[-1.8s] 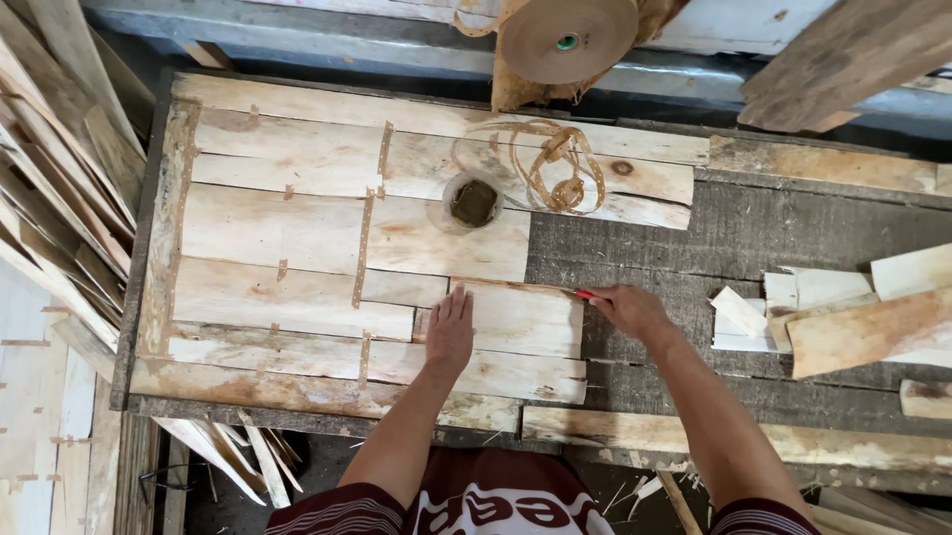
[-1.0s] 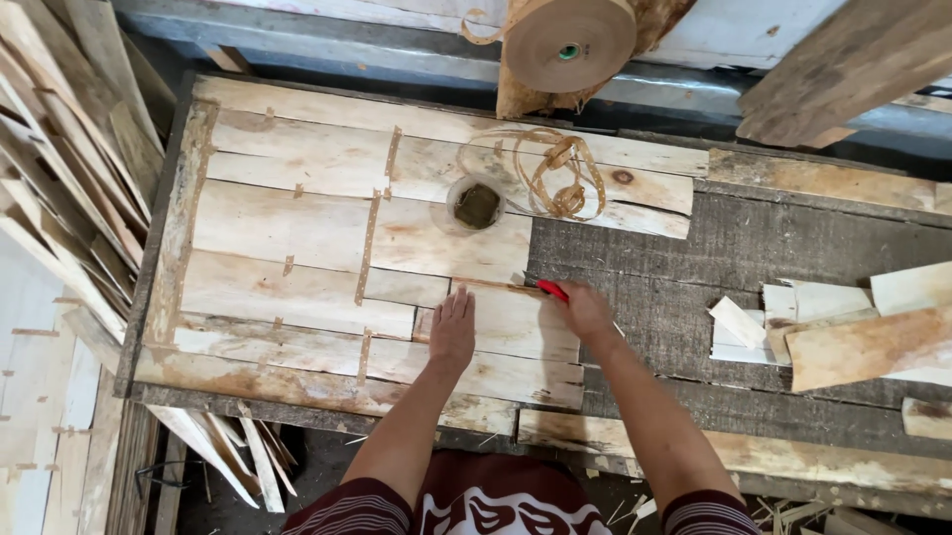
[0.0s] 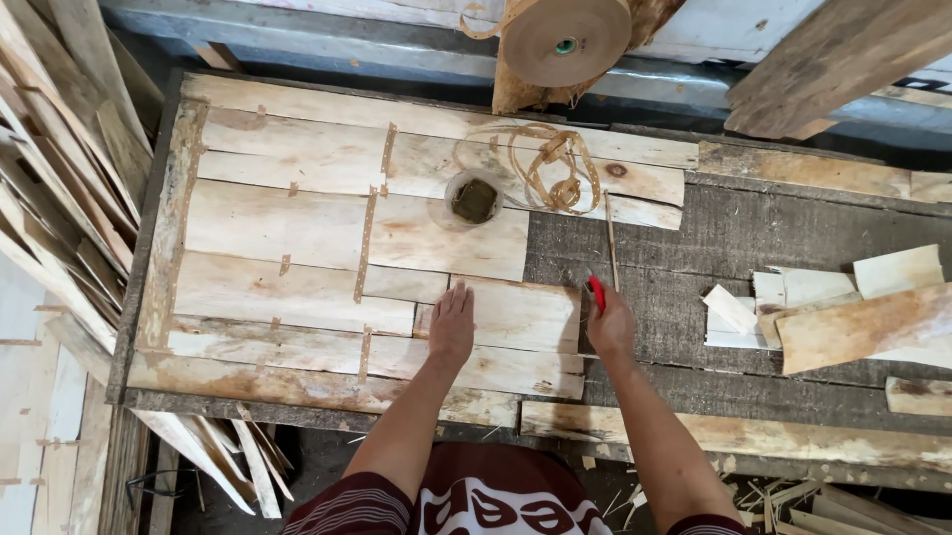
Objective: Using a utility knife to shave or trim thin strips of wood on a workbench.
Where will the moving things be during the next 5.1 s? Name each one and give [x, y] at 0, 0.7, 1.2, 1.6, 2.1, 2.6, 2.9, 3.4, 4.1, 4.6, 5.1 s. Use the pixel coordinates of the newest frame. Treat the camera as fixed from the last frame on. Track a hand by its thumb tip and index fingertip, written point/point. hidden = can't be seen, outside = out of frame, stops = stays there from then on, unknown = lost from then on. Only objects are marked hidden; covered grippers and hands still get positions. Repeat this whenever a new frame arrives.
red utility knife: [597, 291] [592, 310] [591, 311] [583, 310] [594, 313] [606, 309] [620, 312] [618, 353] [645, 302] [656, 301] [630, 307]
notched pale veneer sheet: [507, 315] [506, 313] [507, 313] [501, 311] [507, 315] [511, 314] [529, 313] [533, 309] [531, 319] [502, 306] [507, 306]
left hand: [474, 325]/[468, 288] [420, 298]/[427, 280] [407, 319]/[411, 305] [412, 328]/[414, 312] [401, 325]/[414, 315] [398, 329]/[415, 316] [407, 315]/[410, 305] [487, 309]/[488, 298] [565, 281]/[567, 274] [551, 280]/[554, 277] [581, 308]/[587, 289]
right hand: [599, 301]/[602, 281] [585, 317]/[591, 309] [584, 317]/[592, 310] [579, 318]/[583, 312] [582, 321]/[589, 316] [588, 314]/[594, 312] [599, 319]/[603, 319] [605, 349]/[610, 346] [626, 312]/[649, 296] [653, 304]/[660, 300] [626, 320]/[642, 288]

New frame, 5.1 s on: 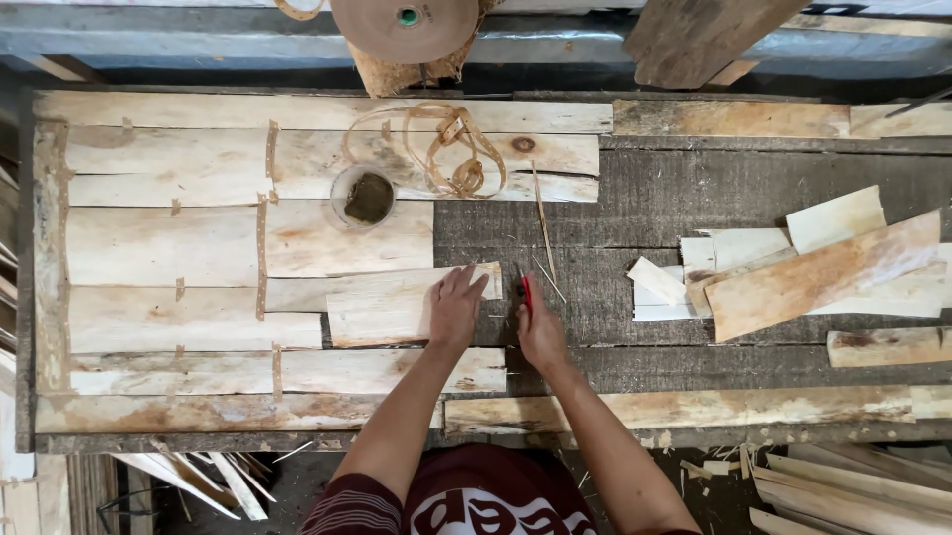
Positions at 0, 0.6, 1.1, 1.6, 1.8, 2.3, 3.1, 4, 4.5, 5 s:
red utility knife: [527, 293] [500, 285] [497, 284] [498, 286] [497, 286] [496, 284] [495, 284] [496, 290] [500, 315] [501, 284]
right hand: [523, 307]/[537, 271] [501, 311]/[513, 275] [500, 310]/[511, 270] [503, 313]/[511, 271] [498, 308]/[513, 271] [498, 311]/[511, 272] [495, 309]/[508, 271] [498, 322]/[511, 282] [503, 346]/[516, 303] [504, 309]/[511, 271]

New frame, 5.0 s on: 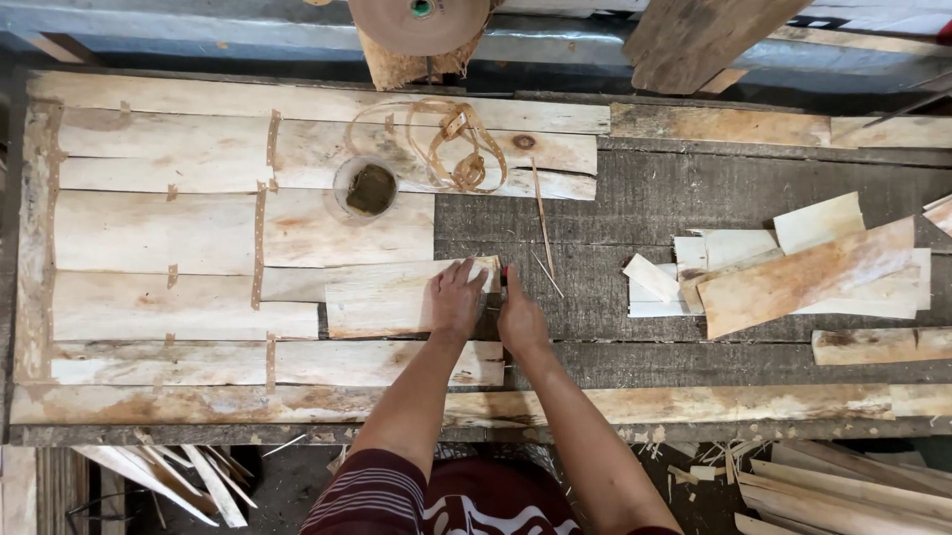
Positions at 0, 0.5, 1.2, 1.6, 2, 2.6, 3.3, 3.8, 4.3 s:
red utility knife: [504, 276] [501, 277] [499, 282] [499, 295] [502, 311] [504, 281] [500, 282] [502, 307] [506, 290]
right hand: [508, 301]/[515, 265] [504, 296]/[512, 263] [505, 300]/[511, 268] [504, 316]/[512, 281] [505, 338]/[513, 300] [507, 300]/[515, 269] [503, 299]/[510, 269] [508, 329]/[513, 295] [509, 305]/[517, 275]

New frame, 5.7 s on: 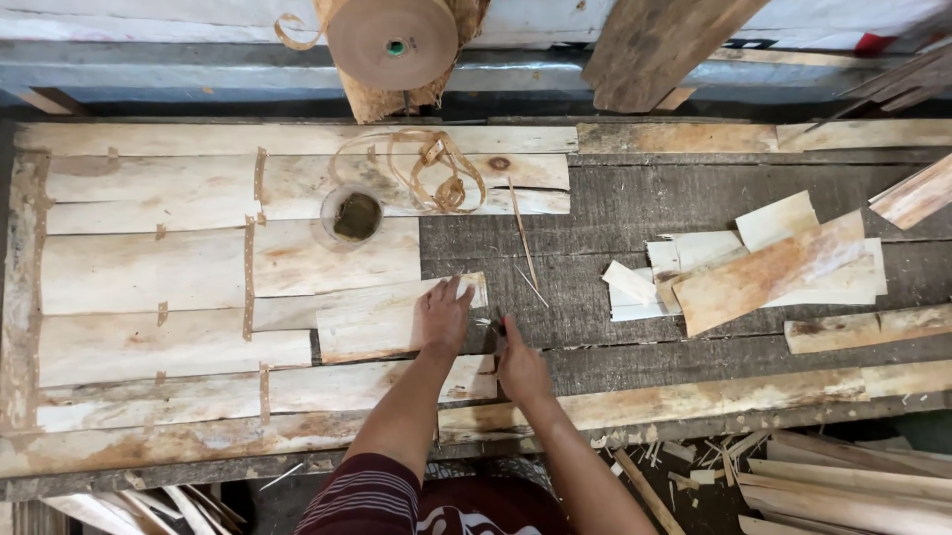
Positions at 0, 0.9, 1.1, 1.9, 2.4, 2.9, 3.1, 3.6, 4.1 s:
red utility knife: [500, 328] [486, 295] [485, 295] [497, 327] [489, 292] [495, 316] [529, 323] hidden hidden
small veneer offcut: hidden hidden hidden [486, 291] [486, 291] [486, 291] [504, 289] [508, 288] [496, 276]
right hand: [505, 348]/[510, 316] [489, 310]/[494, 281] [490, 312]/[493, 282] [500, 343]/[503, 313] [492, 306]/[496, 276] [502, 335]/[504, 303] [530, 340]/[535, 327] [522, 299]/[525, 284] [501, 280]/[499, 267]

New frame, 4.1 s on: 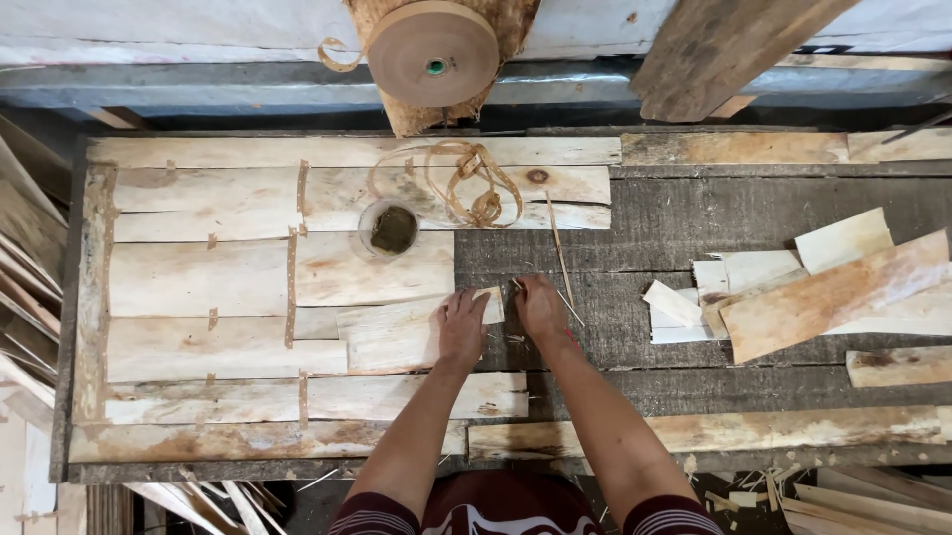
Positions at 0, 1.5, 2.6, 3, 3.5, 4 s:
small veneer offcut: [518, 285] [517, 332] hidden hidden hidden hidden
left hand: [482, 328]/[486, 294] [449, 367]/[454, 354] [452, 433]/[452, 420] [422, 409]/[419, 394] [386, 390]/[385, 366] [388, 370]/[387, 350]
right hand: [521, 292]/[520, 278] [516, 343]/[517, 333] [497, 485]/[488, 482] [479, 420]/[468, 403] [463, 350]/[472, 346] [487, 332]/[490, 330]

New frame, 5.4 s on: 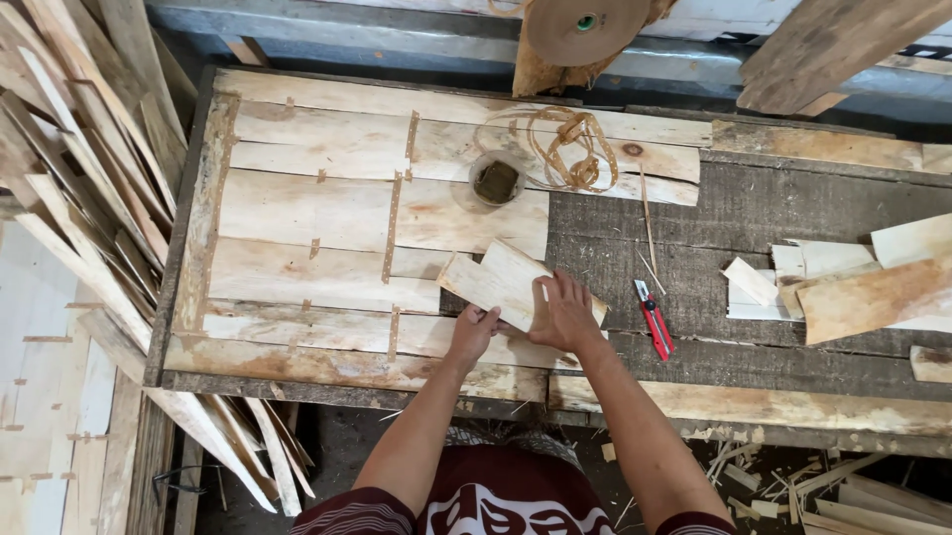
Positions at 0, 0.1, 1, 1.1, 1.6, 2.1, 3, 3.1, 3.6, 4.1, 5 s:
left hand: [498, 307]/[497, 313] [489, 301]/[486, 317] [442, 309]/[435, 282] [444, 308]/[436, 284] [445, 309]/[445, 288] [445, 307]/[441, 288] [446, 310]/[449, 292] [445, 310]/[449, 291] [472, 325]/[448, 284] stops
right hand: [530, 338]/[542, 279] [534, 335]/[540, 274] [538, 331]/[535, 273] [537, 331]/[534, 272] [538, 329]/[528, 272] [542, 299]/[592, 267] [559, 300]/[587, 269] [557, 306]/[585, 273] [594, 327]/[621, 306] [584, 340]/[601, 308] [545, 313]/[546, 281]

